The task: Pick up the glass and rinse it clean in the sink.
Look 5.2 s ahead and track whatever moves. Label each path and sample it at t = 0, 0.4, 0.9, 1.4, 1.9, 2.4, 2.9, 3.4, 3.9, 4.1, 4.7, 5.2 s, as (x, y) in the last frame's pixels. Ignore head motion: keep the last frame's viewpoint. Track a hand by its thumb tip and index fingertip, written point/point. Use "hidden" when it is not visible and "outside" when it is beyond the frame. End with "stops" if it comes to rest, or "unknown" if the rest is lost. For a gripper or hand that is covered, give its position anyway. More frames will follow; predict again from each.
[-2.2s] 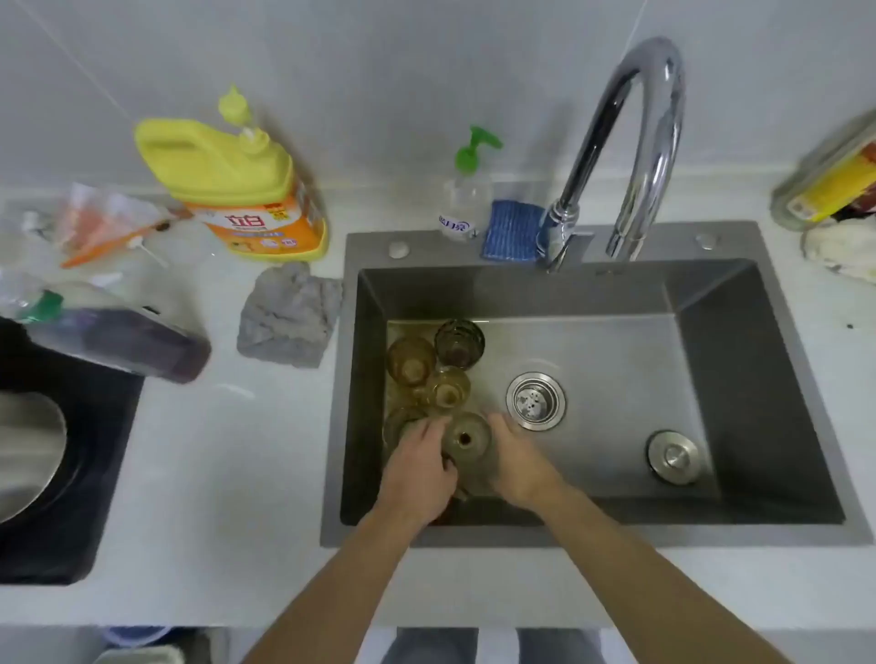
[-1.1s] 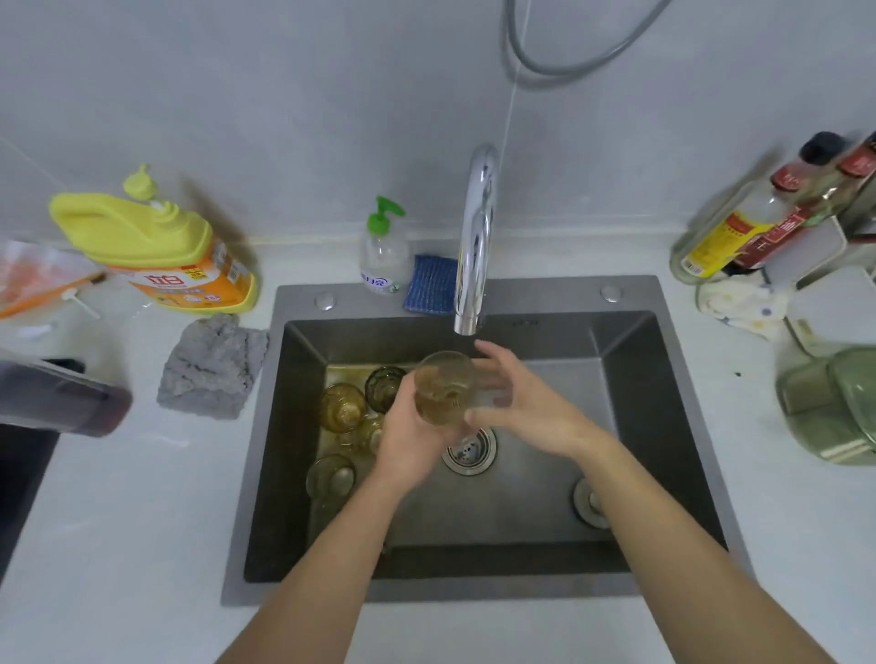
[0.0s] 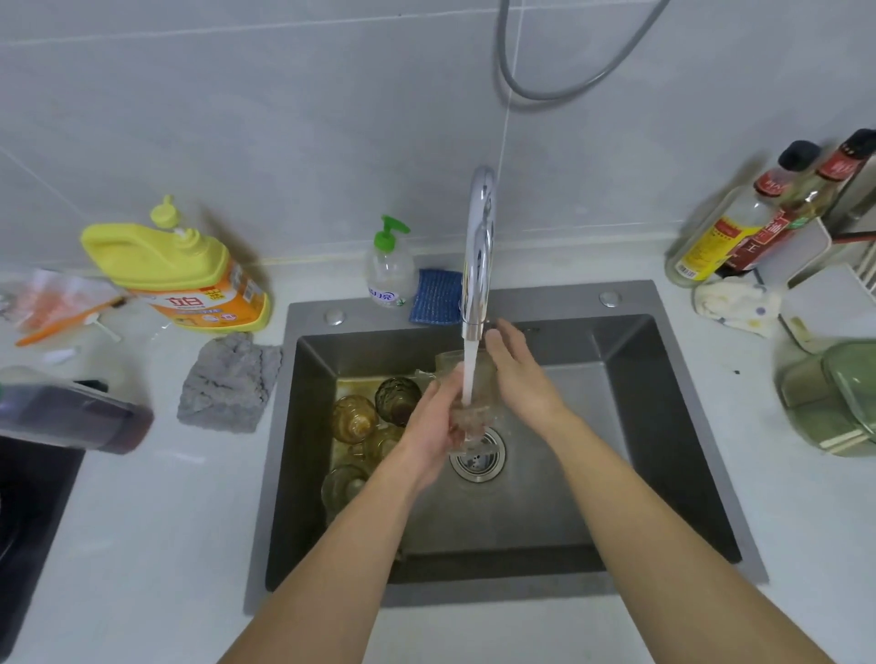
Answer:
clear ribbed stemmed glass: (465, 392) (465, 393) (466, 396) (452, 389) (445, 391) (438, 387) (446, 378) (448, 382) (443, 386) (435, 385) (448, 381) (443, 377)
left hand: (462, 371)/(473, 382) (453, 362)/(475, 372) (433, 373)/(471, 383) (463, 364)/(459, 385) (489, 383)/(432, 363) (456, 375)/(432, 383) (473, 366)/(449, 373) (464, 356)/(470, 366) (459, 362)/(462, 367) (458, 353)/(463, 367) (484, 370)/(477, 371) (466, 363)/(471, 369)
right hand: (486, 331)/(488, 322) (459, 378)/(478, 354) (458, 366)/(463, 362) (461, 370)/(464, 345) (463, 409)/(446, 436) (467, 409)/(448, 415) (464, 407)/(464, 415) (476, 406)/(460, 417) (484, 404)/(467, 423) (477, 390)/(471, 398) (488, 410)/(485, 419) (482, 402)/(478, 407)

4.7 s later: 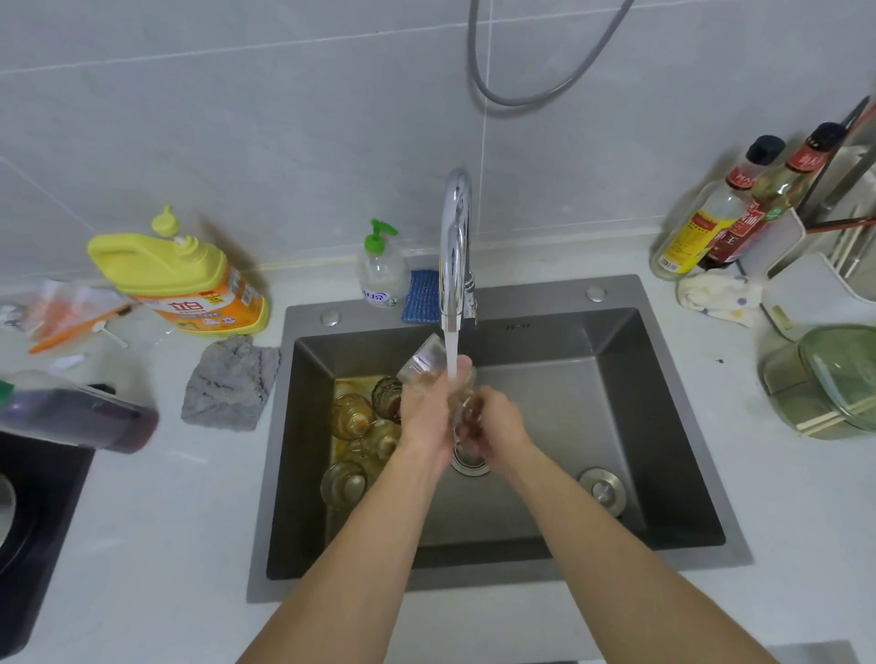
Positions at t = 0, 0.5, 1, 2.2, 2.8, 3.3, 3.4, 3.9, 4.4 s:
clear ribbed stemmed glass: (437, 375) (431, 371) (419, 371) (448, 382) (454, 391) (461, 398) (460, 401) (454, 384) (452, 378)
left hand: (469, 363)/(464, 364) (453, 357)/(457, 363) (440, 348)/(431, 365) (457, 342)/(450, 366) (406, 361)/(438, 375) (420, 350)/(457, 373) (445, 364)/(457, 377) (441, 349)/(444, 365) (458, 347)/(464, 366)
right hand: (476, 402)/(472, 410) (470, 394)/(465, 398) (464, 373)/(445, 406) (469, 380)/(456, 368) (420, 384)/(445, 353) (437, 368)/(453, 357) (451, 351)/(452, 363) (452, 342)/(447, 374) (459, 350)/(455, 368)

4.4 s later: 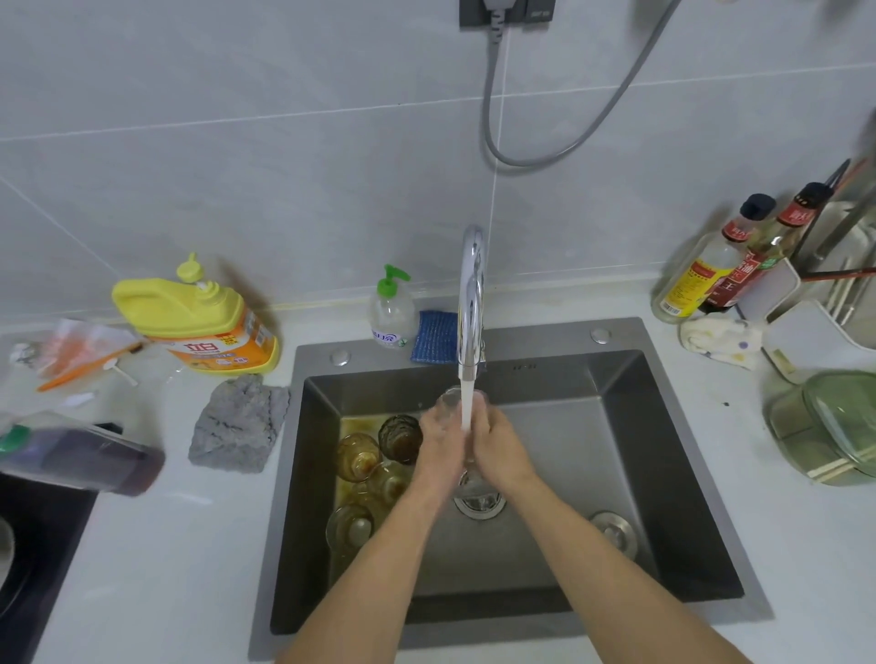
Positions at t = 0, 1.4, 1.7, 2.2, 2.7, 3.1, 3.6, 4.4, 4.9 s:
clear ribbed stemmed glass: (464, 422) (448, 432) (453, 426) (452, 433) (452, 429) (452, 431) (448, 442) stops
left hand: (470, 392)/(475, 409) (425, 399)/(470, 426) (439, 394)/(477, 425) (445, 405)/(479, 433) (453, 403)/(475, 426) (453, 405)/(475, 432) (451, 410)/(478, 437) (454, 410)/(472, 433) (444, 412)/(467, 442)
right hand: (471, 394)/(465, 410) (434, 467)/(438, 444) (438, 454)/(421, 453) (443, 447)/(442, 460) (442, 450)/(442, 461) (439, 441)/(445, 472) (437, 443)/(436, 466) (443, 467)/(440, 473) (436, 472)/(444, 488)

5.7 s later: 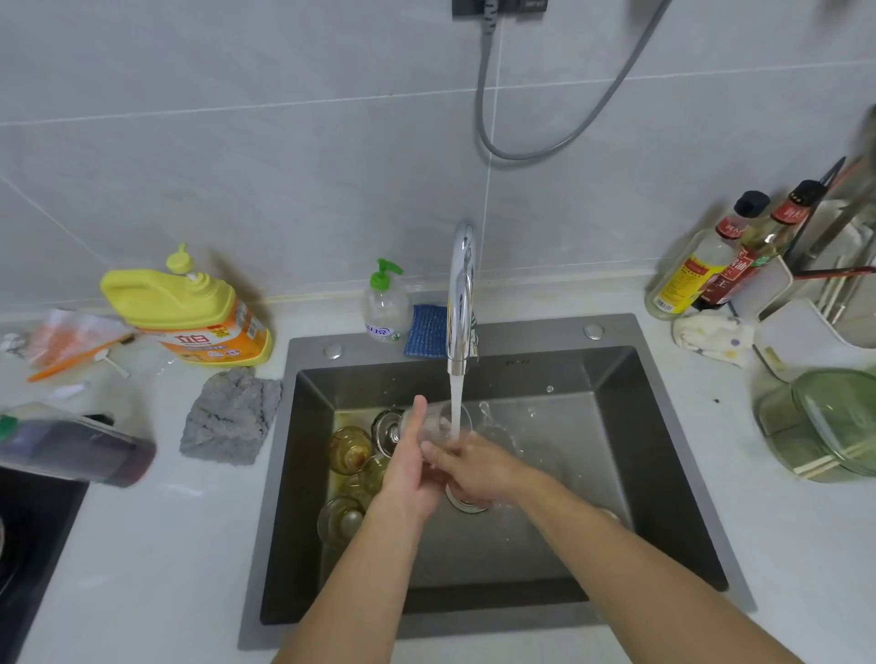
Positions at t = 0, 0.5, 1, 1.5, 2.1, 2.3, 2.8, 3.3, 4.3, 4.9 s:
clear ribbed stemmed glass: (437, 427) (438, 432) (442, 436) (464, 432) (459, 433) (452, 432) (444, 409) (431, 396) (439, 402) (443, 407)
left hand: (433, 400)/(465, 427) (432, 405)/(463, 429) (430, 406)/(457, 431) (443, 422)/(473, 479) (458, 389)/(471, 408) (455, 390)/(470, 415) (473, 396)/(430, 394) (470, 400)/(401, 378) (452, 381)/(441, 386) (448, 380)/(432, 401)
right hand: (424, 445)/(422, 469) (425, 449)/(431, 472) (436, 476)/(441, 455) (438, 434)/(456, 402) (464, 399)/(468, 399) (457, 403)/(457, 388) (479, 395)/(449, 418) (455, 435)/(447, 448) (466, 403)/(443, 410) (471, 372)/(444, 396)

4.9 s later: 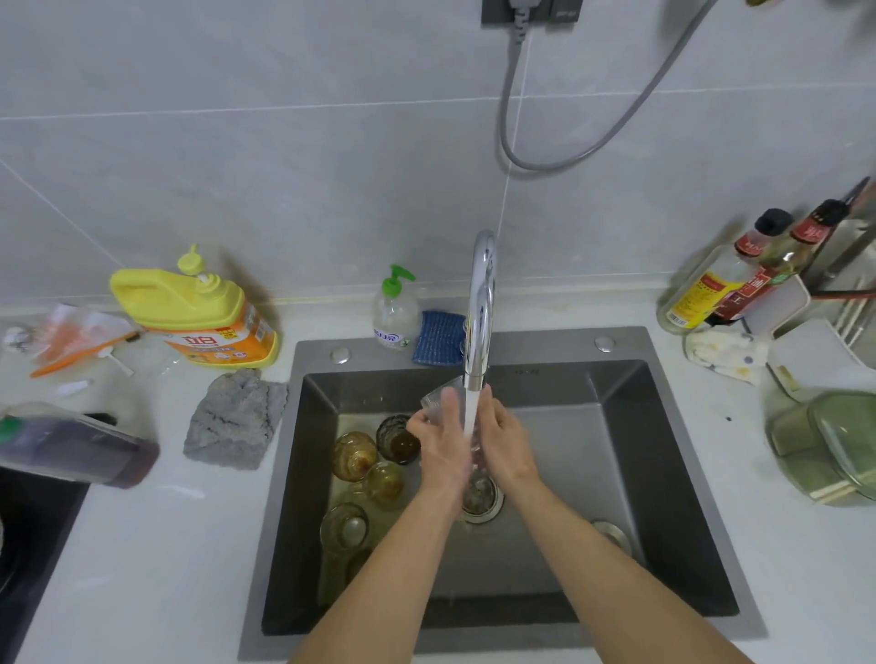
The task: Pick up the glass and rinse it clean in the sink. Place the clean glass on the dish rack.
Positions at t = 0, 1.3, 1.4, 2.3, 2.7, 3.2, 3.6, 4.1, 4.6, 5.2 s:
clear ribbed stemmed glass: (453, 418) (440, 422) (439, 423) (464, 441) (459, 458) (459, 478) (470, 455) (504, 442) (591, 537) hidden
left hand: (459, 391)/(441, 411) (476, 407)/(432, 401) (476, 407)/(431, 401) (505, 457)/(468, 418) (496, 440)/(461, 439) (477, 433)/(463, 461) (494, 415)/(480, 445) (553, 462)/(495, 413) (613, 603)/(603, 496) unknown
right hand: (483, 383)/(454, 407) (457, 476)/(459, 474) (460, 472)/(465, 481) (477, 404)/(465, 404) (482, 372)/(475, 380) (484, 375)/(474, 361) (483, 396)/(476, 403) (545, 449)/(518, 438) (591, 578)/(613, 521) unknown

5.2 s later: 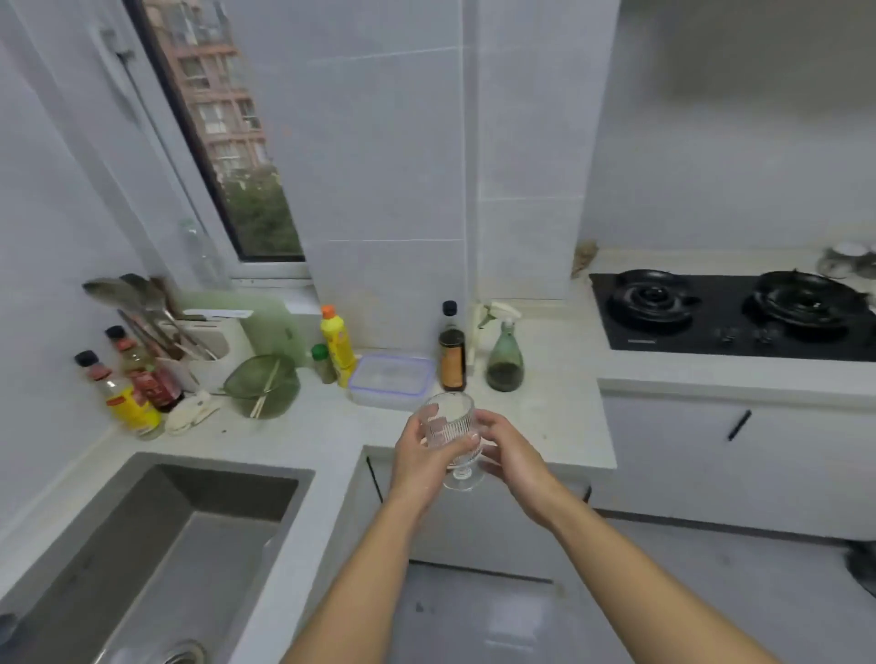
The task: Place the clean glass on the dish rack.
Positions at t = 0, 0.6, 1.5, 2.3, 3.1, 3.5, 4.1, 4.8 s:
clear ribbed stemmed glass: (452, 431) (810, 420) outside outside outside outside outside outside
left hand: (484, 441)/(446, 407) (855, 430)/(818, 393) outside outside outside outside outside outside
right hand: (480, 434)/(465, 420) (814, 461)/(796, 443) outside outside outside outside outside outside

